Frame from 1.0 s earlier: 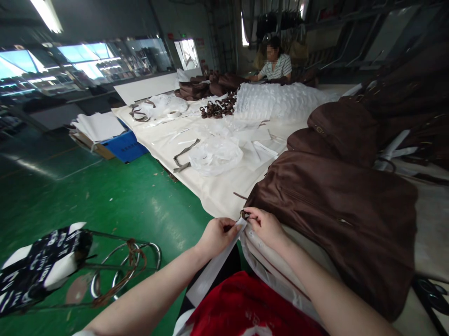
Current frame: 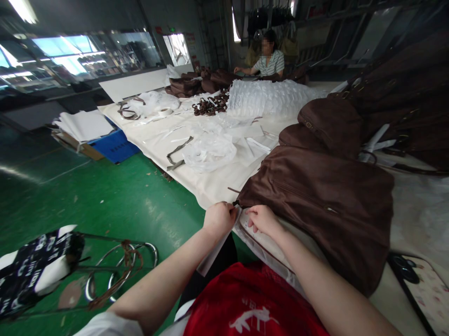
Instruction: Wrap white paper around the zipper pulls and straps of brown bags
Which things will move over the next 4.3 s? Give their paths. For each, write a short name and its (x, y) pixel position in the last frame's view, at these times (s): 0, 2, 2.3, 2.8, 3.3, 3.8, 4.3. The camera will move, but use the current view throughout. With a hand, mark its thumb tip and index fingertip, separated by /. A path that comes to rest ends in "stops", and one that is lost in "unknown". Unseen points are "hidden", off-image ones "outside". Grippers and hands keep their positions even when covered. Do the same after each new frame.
brown shoulder bag: (323, 203) (323, 201) (322, 200) (323, 202) (325, 200) (326, 200) (337, 202)
white paper strip: (217, 246) (215, 231) (217, 239) (200, 238) (198, 236) (222, 250) (257, 207)
left hand: (236, 210)/(233, 215) (235, 207)/(236, 211) (233, 208)/(232, 213) (236, 215)/(236, 216) (236, 216)/(238, 216) (242, 205)/(243, 221) (249, 216)/(254, 211)

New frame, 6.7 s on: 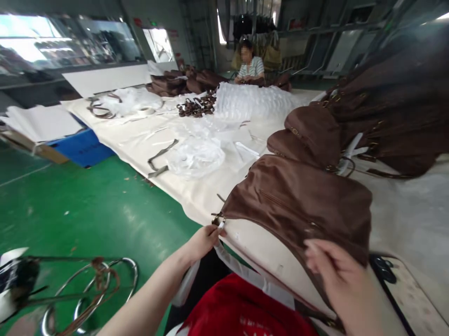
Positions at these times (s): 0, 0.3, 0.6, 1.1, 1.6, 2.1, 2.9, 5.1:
brown shoulder bag: (305, 207) (306, 210) (306, 209) (305, 213) (306, 215) (306, 214) (305, 214) (275, 196)
white paper strip: (191, 275) (198, 270) (196, 275) (196, 282) (201, 286) (204, 287) (199, 288) hidden
left hand: (226, 228)/(225, 238) (224, 233)/(222, 241) (223, 234)/(220, 242) (222, 229)/(220, 239) (223, 236)/(219, 243) (222, 235)/(224, 247) (222, 236)/(218, 245) (324, 288)/(339, 271)
right hand: (289, 246)/(285, 243) (221, 225)/(222, 234) (221, 230)/(224, 237) (225, 234)/(223, 241) (223, 236)/(224, 243) (227, 238)/(230, 244) (220, 238)/(222, 248) outside

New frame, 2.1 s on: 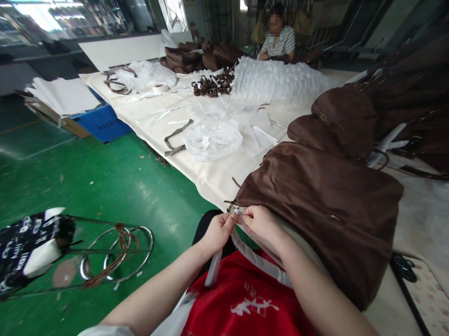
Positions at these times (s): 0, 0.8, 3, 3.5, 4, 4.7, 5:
brown shoulder bag: (326, 203) (325, 204) (296, 183) (289, 187) (289, 187) (293, 188) (296, 186)
white paper strip: (217, 258) (213, 258) hidden hidden hidden (269, 284) (269, 284)
left hand: (237, 215)/(238, 225) (236, 215)/(232, 223) (338, 274)/(355, 261) unknown
right hand: (240, 218)/(243, 224) (234, 217)/(235, 226) outside outside outside/(425, 303) (296, 202)/(292, 206) (289, 212)/(282, 210)

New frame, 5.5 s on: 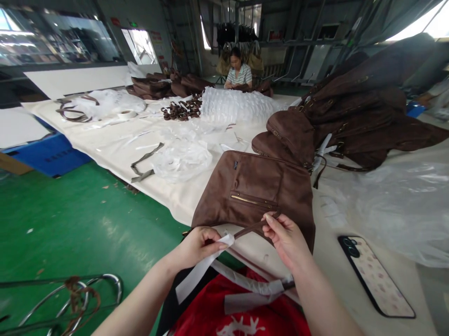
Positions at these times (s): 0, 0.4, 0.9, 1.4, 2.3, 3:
white paper strip: (202, 267) (208, 261) (226, 243) (248, 239) (232, 255) (231, 271)
left hand: (228, 246)/(218, 254) (230, 245)/(220, 251) (248, 228)/(241, 240) (261, 224)/(253, 236) (251, 230)/(241, 245) (251, 236)/(244, 250)
right hand: (267, 218)/(265, 218) (262, 219)/(261, 219) (265, 213)/(263, 215) (266, 215)/(264, 221) (272, 224)/(260, 218) (266, 224)/(259, 225)

